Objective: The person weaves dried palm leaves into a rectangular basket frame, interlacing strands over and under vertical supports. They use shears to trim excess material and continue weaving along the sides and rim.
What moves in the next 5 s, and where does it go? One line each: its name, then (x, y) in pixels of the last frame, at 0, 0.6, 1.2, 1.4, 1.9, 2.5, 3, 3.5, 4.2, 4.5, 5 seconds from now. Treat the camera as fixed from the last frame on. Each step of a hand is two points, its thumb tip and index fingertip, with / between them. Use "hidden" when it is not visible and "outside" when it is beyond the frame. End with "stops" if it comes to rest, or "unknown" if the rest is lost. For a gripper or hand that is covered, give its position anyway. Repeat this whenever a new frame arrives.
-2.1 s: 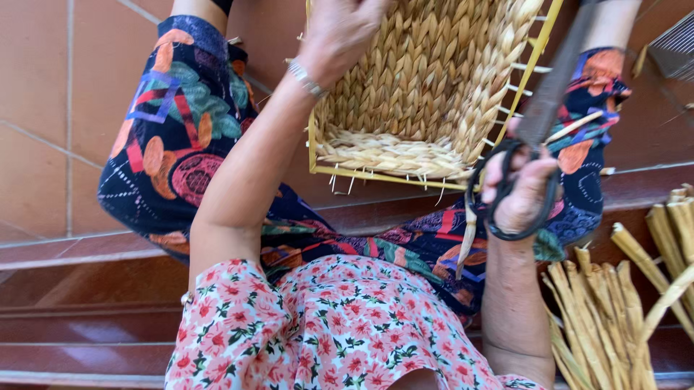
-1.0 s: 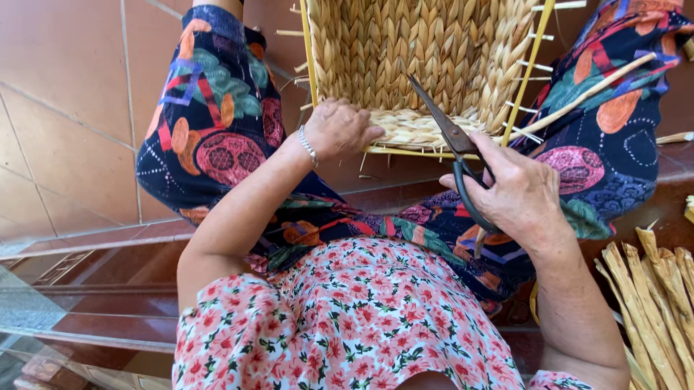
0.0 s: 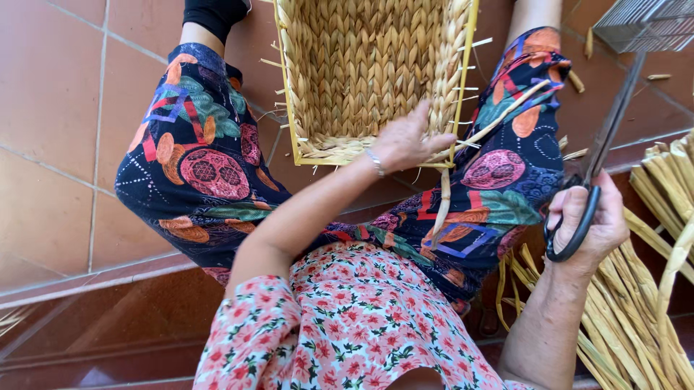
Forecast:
woven rectangular basket with yellow frame: (374, 76) (347, 33) (360, 37) (356, 53) (356, 67) (356, 67) (356, 67) (358, 43) (361, 41) (362, 43) (367, 39)
black-handled metal shears: (591, 173) (580, 191) (548, 137) (482, 141) (480, 143) (448, 134) (434, 113) (453, 42) (441, 12) (426, 13) (422, 13)
left hand: (452, 139)/(428, 100) (401, 72)/(423, 47) (268, 66)/(289, 68) (263, 65)/(282, 64) (343, 124)/(347, 104) (401, 31)/(389, 28) (409, 22)/(397, 18) outside outside outside outside
right hand: (575, 186)/(584, 169) (569, 198)/(582, 188) (515, 159)/(555, 129) (460, 174)/(506, 132) (451, 169)/(499, 134) (429, 166)/(469, 124) (420, 143)/(451, 102) (434, 87)/(480, 32) (441, 61)/outside (431, 64)/outside (427, 58)/outside

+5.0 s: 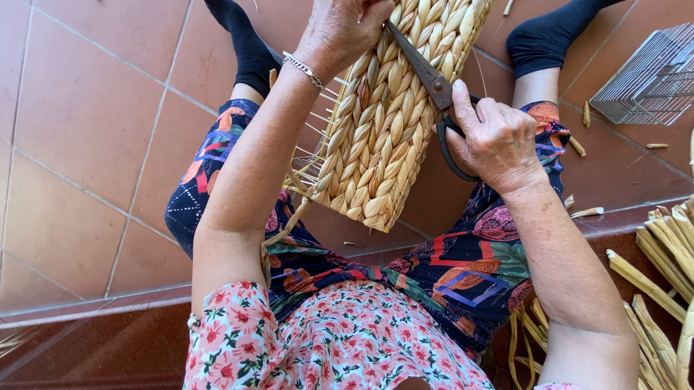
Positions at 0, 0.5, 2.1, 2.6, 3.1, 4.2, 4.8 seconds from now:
woven rectangular basket with yellow frame: (390, 108) (386, 107) hidden hidden (376, 124) (399, 101) (419, 124)
black-handled metal shears: (439, 91) (452, 94) (524, 35) (506, 35) (583, 157) (587, 238) (572, 229)
left hand: (392, 1)/(385, 9) (375, 9)/(376, 13) unknown
right hand: (442, 126)/(458, 80) (444, 131)/(473, 85) (490, 70)/(548, 28) (479, 68)/(524, 29) (566, 168)/(585, 152) (574, 239)/(600, 237) (538, 248)/(584, 236)

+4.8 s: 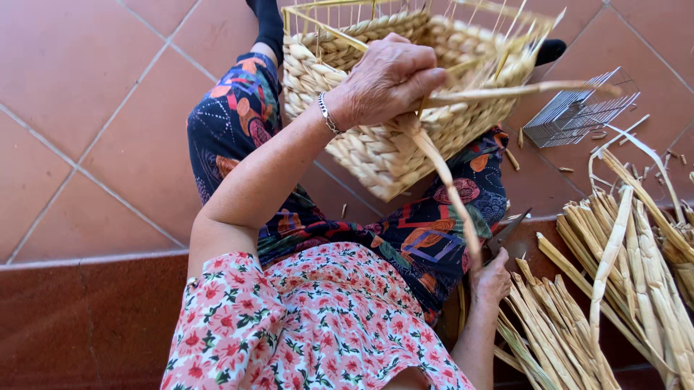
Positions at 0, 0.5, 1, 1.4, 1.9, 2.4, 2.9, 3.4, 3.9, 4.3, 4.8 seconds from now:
woven rectangular basket with yellow frame: (407, 97) (404, 117) (388, 99) (413, 123) (435, 122) (435, 123) (400, 165) (383, 155) (400, 156) (424, 143) (428, 126)
long wide pale dried leaf strand: (607, 255) (607, 255) (607, 255) (607, 255) (607, 255) (607, 255) (607, 255) (607, 255) (589, 320) (510, 168) (406, 185)
left hand: (439, 75)/(421, 80) (406, 73)/(395, 82) (285, 45)/(292, 59) (304, 71)/(304, 81) (306, 72)/(307, 47) (330, 121)/(333, 100) (291, 147)/(289, 126) (257, 147)/(264, 138) (286, 142)/(288, 133) (306, 132)/(310, 123) (319, 140)/(318, 128)
right hand: (473, 253)/(507, 245) (493, 177)/(514, 166) (483, 102)/(508, 90) (493, 140)/(524, 127) (495, 177)/(527, 158) (371, 134)/(369, 130) (355, 199)/(350, 186) (597, 248)/(605, 244) (590, 240)/(608, 238) (520, 186)/(529, 179) (348, 126)/(353, 118)

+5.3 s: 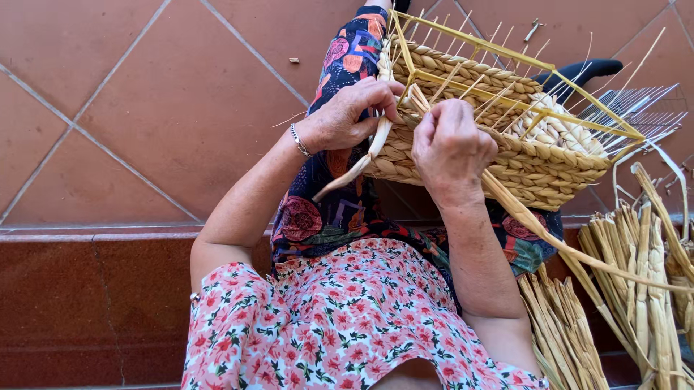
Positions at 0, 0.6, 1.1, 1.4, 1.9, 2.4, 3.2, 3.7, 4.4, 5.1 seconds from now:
woven rectangular basket with yellow frame: (499, 121) (495, 124) (495, 131) (498, 130) (494, 131) (492, 132) (499, 138) (492, 140) (495, 142) (493, 149)
long wide pale dried leaf strand: (531, 222) (533, 187) (515, 240) (510, 236) (464, 201) (495, 219) (582, 175) (536, 212) (562, 201) (552, 213)
left hand: (379, 122)/(390, 114) (391, 120)/(396, 112) (397, 113)/(398, 108) (410, 109)/(419, 90) (411, 127)/(410, 119) (414, 121)/(425, 106) (423, 138)/(433, 123) (428, 119)/(443, 88) (422, 161)/(446, 135) (416, 155)/(420, 149)
right hand: (430, 112)/(436, 117) (409, 108)/(417, 112) (431, 115)/(440, 97) (424, 125)/(427, 121) (434, 123)/(456, 132) (421, 166)/(450, 163) (447, 136)/(465, 128) (452, 143)/(458, 140) (457, 137)/(478, 145) (436, 131)/(460, 145)

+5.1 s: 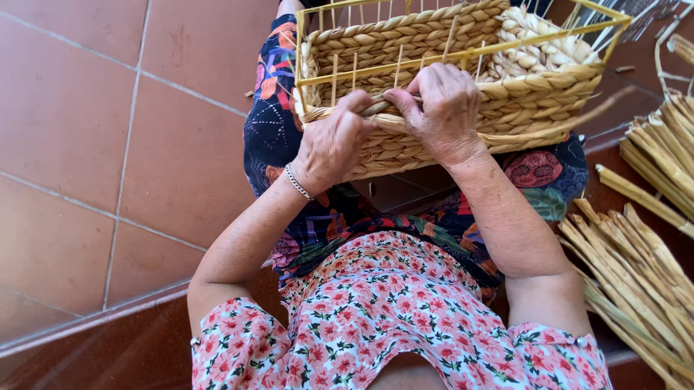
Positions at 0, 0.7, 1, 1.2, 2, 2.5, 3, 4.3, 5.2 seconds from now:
woven rectangular basket with yellow frame: (450, 87) (410, 119) (419, 116) (425, 108) (449, 83) stops
long wide pale dried leaf strand: (515, 140) (443, 163) (443, 159) (458, 149) (503, 133) (473, 136) (467, 76) (518, 45) (521, 116)
thin tan-green dried leaf strand: hidden (669, 292) (662, 275) (644, 257) (533, 121) (541, 128) (491, 184) (532, 177) (506, 187)
left hand: (368, 128)/(366, 121) (331, 117)/(327, 114) (336, 120)/(335, 112) (347, 118)/(349, 111) (375, 107)/(373, 100) (383, 92)/(388, 76) (409, 112)/(401, 87) (398, 101)/(398, 91) (384, 99)/(380, 92)
right hand: (384, 93)/(416, 96) (607, 196)/(607, 197) (580, 214)/(585, 216) (566, 177)/(577, 179) (381, 105)/(397, 100) (433, 129)/(439, 116) (441, 68)/(454, 69) (408, 102)/(410, 105) (426, 102)/(447, 99)

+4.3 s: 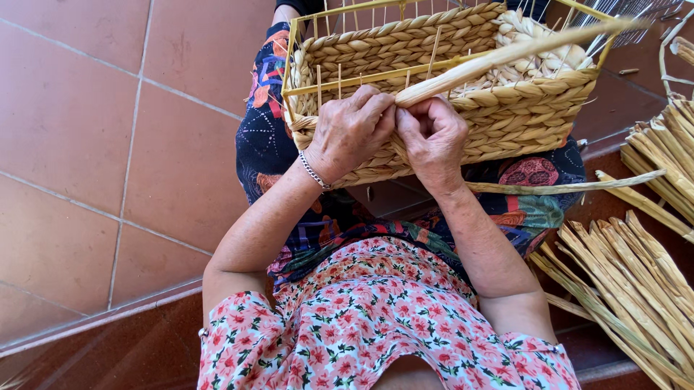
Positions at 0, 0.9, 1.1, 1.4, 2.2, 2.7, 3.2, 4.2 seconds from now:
long wide pale dried leaf strand: (510, 54) (515, 125) (470, 144) (477, 118) (465, 160) (456, 147) (423, 131) (434, 147)
thin tan-green dried leaf strand: (520, 190) (496, 199) (523, 191) (520, 193) (555, 90) (517, 94) (517, 79) (507, 130)
left hand: (391, 110)/(390, 100) (378, 107)/(373, 101) (387, 96)/(379, 63) (387, 102)/(395, 80) (394, 121)/(392, 115) (393, 104)/(402, 76) (395, 103)/(394, 84) (404, 95)/(395, 89)
right hand: (402, 111)/(404, 113) (420, 110)/(441, 107) (431, 127)/(441, 120) (416, 156)/(433, 128) (448, 66)/(451, 65) (455, 88)/(463, 79) (422, 107)/(428, 109) (430, 119)/(453, 125)

